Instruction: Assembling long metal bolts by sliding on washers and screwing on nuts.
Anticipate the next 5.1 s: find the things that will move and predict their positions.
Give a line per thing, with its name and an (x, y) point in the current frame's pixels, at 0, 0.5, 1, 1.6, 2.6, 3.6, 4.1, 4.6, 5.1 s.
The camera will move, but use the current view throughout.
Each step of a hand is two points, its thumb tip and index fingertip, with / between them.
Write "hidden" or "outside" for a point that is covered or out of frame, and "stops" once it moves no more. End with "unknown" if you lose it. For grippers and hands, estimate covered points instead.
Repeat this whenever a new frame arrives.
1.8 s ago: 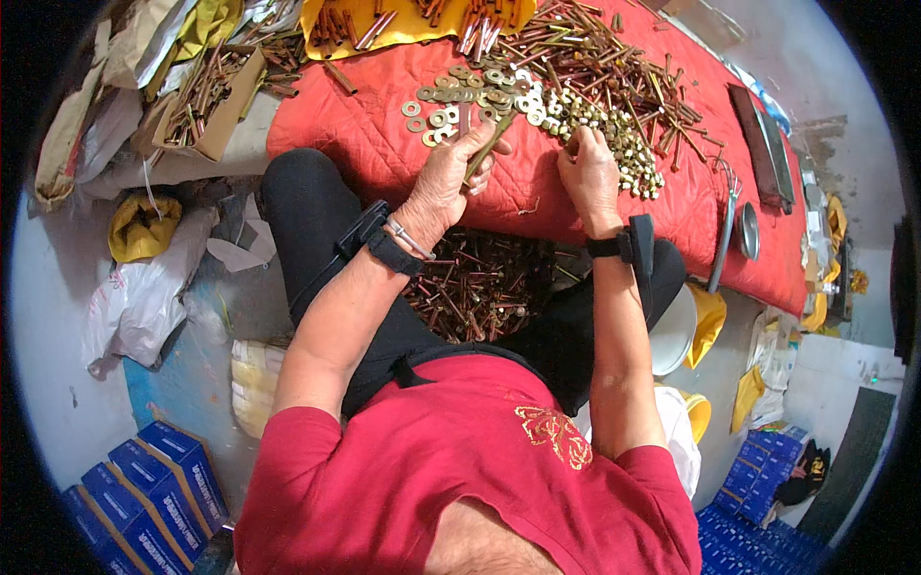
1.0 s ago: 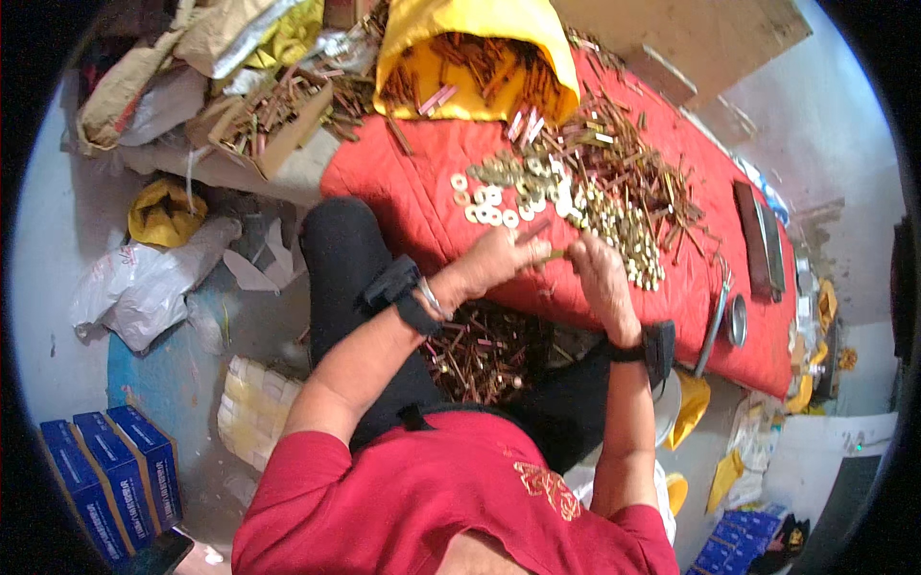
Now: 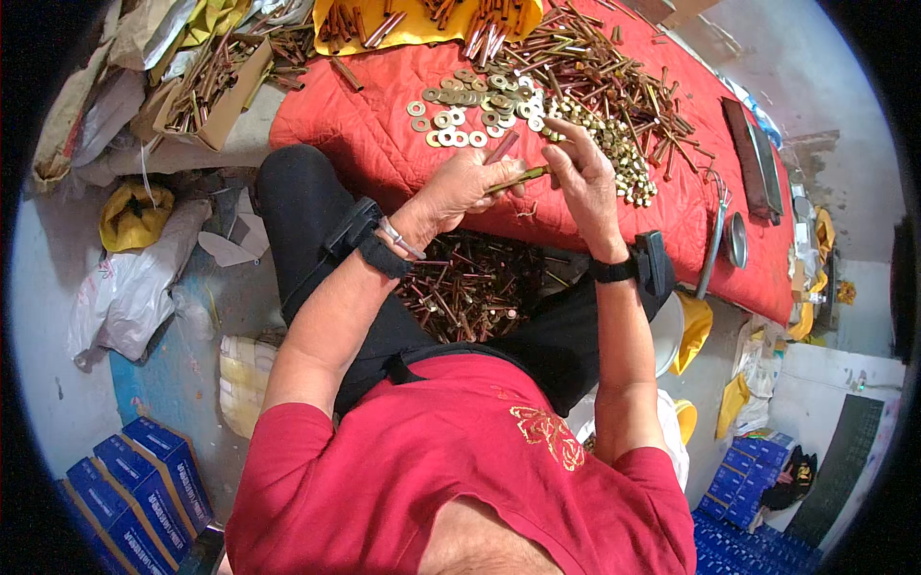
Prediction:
copper-coloured metal sleeve: (501, 148) (496, 145) (497, 146) (493, 147) (461, 109) (498, 130) (517, 175) (480, 150) (502, 144)
long metal bolt: hidden hidden hidden hidden (529, 152) (551, 140) (540, 184) (481, 153) (512, 139)
flat brass washer: hidden hidden hidden hidden (511, 151) (545, 136) (537, 183) (485, 169) hidden
left hand: (518, 162)/(516, 184) (515, 158)/(518, 174) (514, 161)/(514, 179) (513, 163)/(504, 157) (457, 112)/(475, 130) (484, 127)/(493, 136) (515, 180)/(517, 181) (470, 125)/(483, 131) (495, 143)/(500, 143)
right hand: (546, 152)/(547, 126) (542, 162)/(544, 129) (538, 157)/(546, 126) (580, 115)/(567, 98) (539, 157)/(534, 153) (555, 153)/(551, 135) (543, 185)/(537, 178) (535, 115)/(531, 105) (556, 140)/(562, 139)

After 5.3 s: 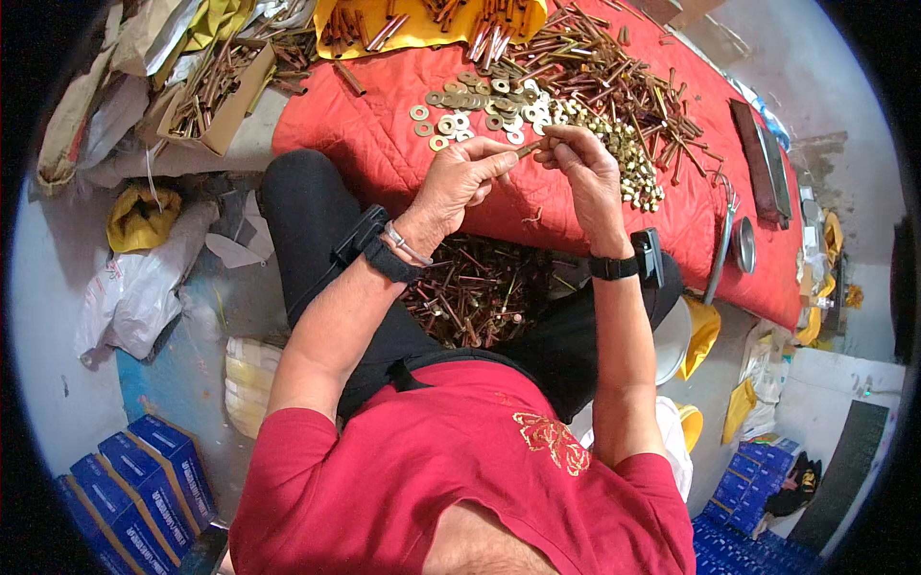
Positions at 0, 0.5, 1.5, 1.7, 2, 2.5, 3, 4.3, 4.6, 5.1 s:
copper-coloured metal sleeve: (518, 154) (521, 162) (526, 166) (528, 170) (523, 170) (522, 171) (520, 182) hidden hidden hidden
long metal bolt: (527, 149) (530, 158) (535, 163) (536, 168) (529, 168) (528, 169) (526, 182) hidden hidden hidden
small brass nut: (545, 142) (547, 151) (551, 158) (550, 165) (543, 163) (540, 165) (536, 181) hidden hidden hidden
bunch of copper-coloured sleeves: (488, 43) (488, 43) (488, 43) (488, 43) (488, 43) (488, 43) (488, 43) (465, 35) (398, 63) (450, 113)
long metal bolt: hidden hidden hidden hidden hidden hidden hidden (607, 96) (549, 125) (529, 142)
left hand: (509, 156)/(514, 157) (510, 157)/(514, 165) (518, 162)/(517, 172) (520, 169)/(519, 179) (518, 165)/(520, 173) (516, 168)/(518, 175) (516, 181)/(517, 186) (470, 54)/(450, 38) (399, 35)/(401, 39) (452, 78)/(460, 83)
right hand: (554, 148)/(550, 128) (551, 151)/(549, 146) (552, 146)/(549, 119) (547, 151)/(548, 119) (546, 154)/(553, 118) (542, 152)/(547, 118) (534, 167)/(529, 146) (610, 99)/(609, 91) (544, 139)/(546, 125) (534, 149)/(533, 139)

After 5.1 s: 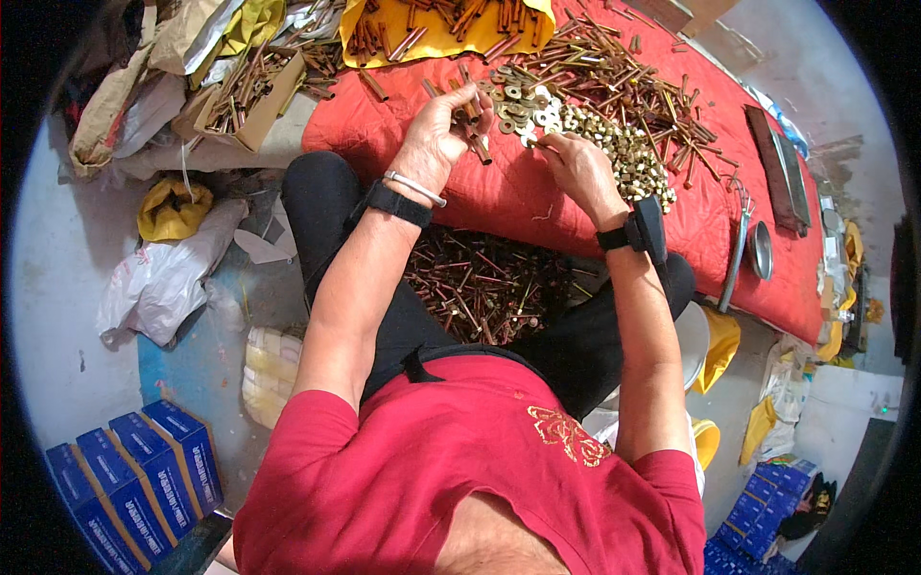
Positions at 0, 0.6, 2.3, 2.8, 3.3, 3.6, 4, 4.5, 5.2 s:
bunch of copper-coloured sleeves: (466, 118) (474, 141) (485, 153) (481, 153) (498, 150) (500, 151) (499, 150) (500, 149) (504, 160)
long metal bolt: (541, 145) (540, 160) (508, 146) (515, 164) (525, 175) (527, 176) (527, 175) (526, 176) (519, 188)
flat brass washer: (530, 139) (542, 169) (487, 179) (479, 194) (485, 196) stops
small brass nut: hidden hidden hidden (547, 146) (563, 159) (561, 161) (561, 160) (557, 162) (554, 175)
left hand: (466, 85)/(474, 90) (482, 112)/(492, 112) (504, 130)/(513, 147) (518, 155)/(520, 173) (531, 166)/(528, 180) (530, 163)/(529, 178) (529, 164)/(530, 180) (527, 161)/(529, 176) (529, 173)/(528, 191)
right hand: (545, 151)/(545, 143) (543, 155)/(540, 149) (584, 157)/(587, 153) (552, 146)/(552, 133) (565, 143)/(566, 167) (560, 143)/(556, 118) (561, 142)/(561, 116) (561, 143)/(558, 121) (551, 156)/(539, 141)

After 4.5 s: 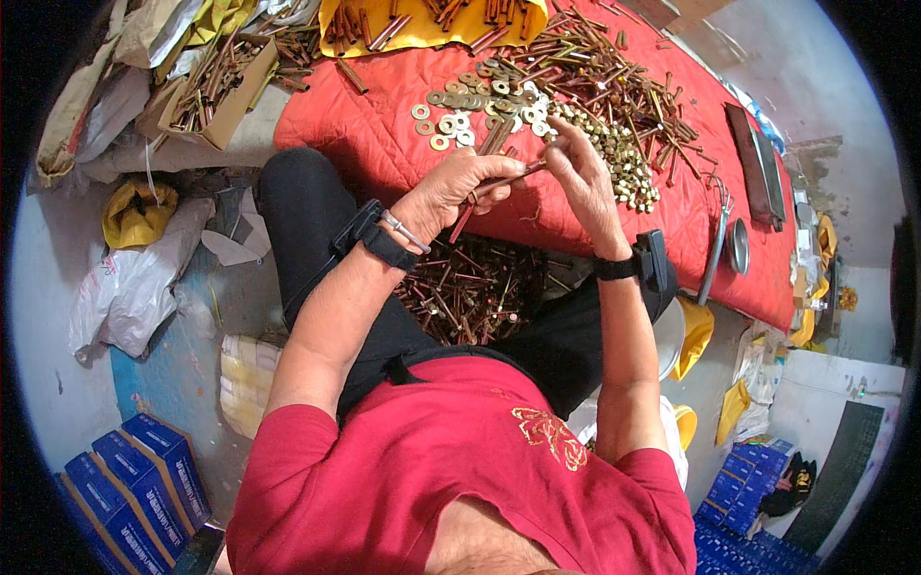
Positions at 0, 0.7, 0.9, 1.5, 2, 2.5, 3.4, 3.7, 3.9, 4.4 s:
bunch of copper-coloured sleeves: (489, 148) (492, 161) (489, 157) (483, 151) (473, 151) (436, 139) (436, 142) (438, 140) (437, 140) (459, 142)
long metal bolt: hidden hidden hidden hidden hidden (536, 162) (504, 156) (521, 150) (506, 147) hidden
flat brass washer: hidden hidden hidden hidden hidden hidden (509, 162) (515, 150) (498, 141) hidden
left hand: (517, 162)/(518, 177) (518, 173)/(516, 192) (514, 169)/(513, 187) (510, 144)/(515, 161) (486, 120)/(498, 127) (447, 99)/(457, 106) (455, 107)/(461, 108) (459, 110)/(466, 111) (457, 111)/(464, 114) (484, 131)/(484, 137)
right hand: (553, 144)/(549, 120) (540, 156)/(528, 140) (550, 148)/(539, 133) (583, 110)/(583, 105) (589, 111)/(589, 103) (544, 169)/(546, 158) (509, 146)/(503, 142) (521, 156)/(517, 143) (510, 155)/(507, 137) (487, 106)/(488, 91)

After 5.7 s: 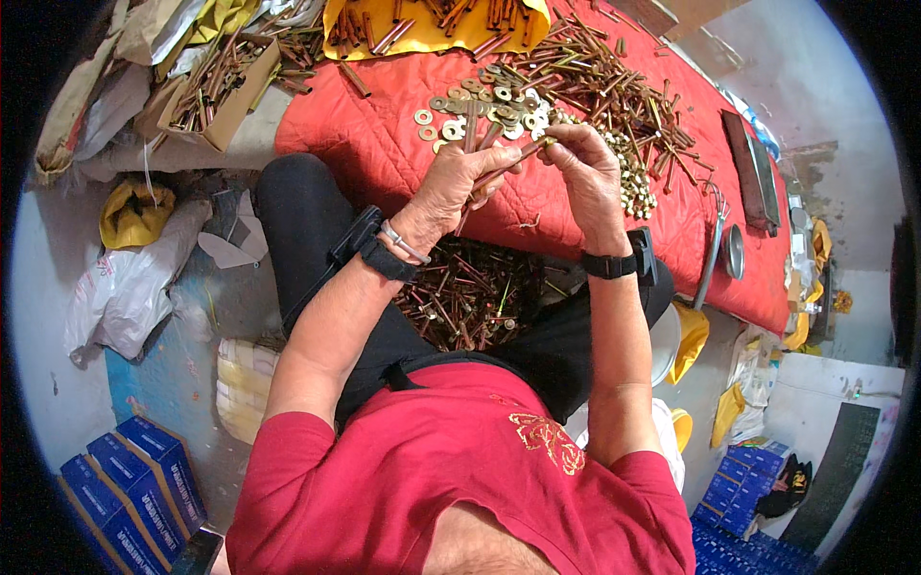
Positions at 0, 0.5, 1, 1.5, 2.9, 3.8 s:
bunch of copper-coloured sleeves: (475, 141) (487, 145) (488, 145) (490, 147) (533, 206) (481, 155)
long metal bolt: (511, 161) (516, 173) (513, 175) (512, 179) hidden hidden
small brass nut: (548, 139) (555, 158) (549, 162) (546, 167) hidden hidden
left hand: (512, 151)/(515, 169) (516, 161)/(515, 182) (518, 159)/(517, 181) (520, 163)/(520, 183) (543, 228)/(527, 234) (486, 133)/(501, 133)
right hand: (553, 146)/(551, 134) (552, 152)/(550, 168) (569, 137)/(562, 113) (554, 151)/(552, 131) (583, 143)/(568, 152) (605, 113)/(606, 108)

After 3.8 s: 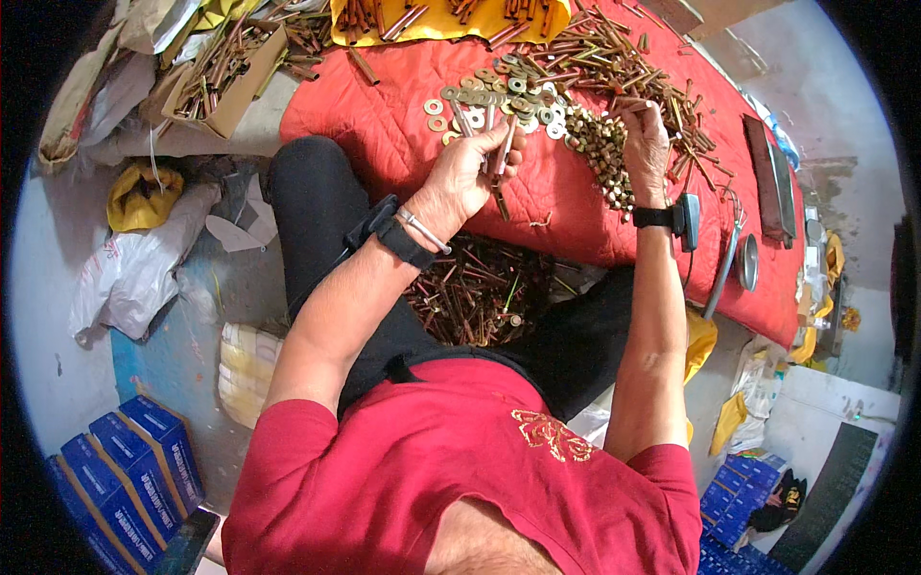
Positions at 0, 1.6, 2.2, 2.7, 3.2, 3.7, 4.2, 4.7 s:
bunch of copper-coloured sleeves: (491, 148) hidden hidden hidden hidden hidden (285, 226) (438, 67)
long metal bolt: (627, 103) (597, 177) (616, 179) (618, 175) (619, 167) (605, 167) (593, 166) (554, 133)
left hand: (497, 125)/(513, 125) (355, 253)/(347, 250) (366, 255)/(356, 256) (390, 253)/(372, 248) (381, 272)/(373, 253) (350, 256)/(350, 259) (288, 199)/(296, 207) (458, 39)/(458, 45)
right hand: (623, 109)/(624, 104) (603, 188)/(593, 182) (610, 197)/(606, 181) (611, 197)/(606, 185) (613, 192)/(611, 179) (601, 179)/(592, 171) (591, 174)/(585, 163) (561, 141)/(558, 132)

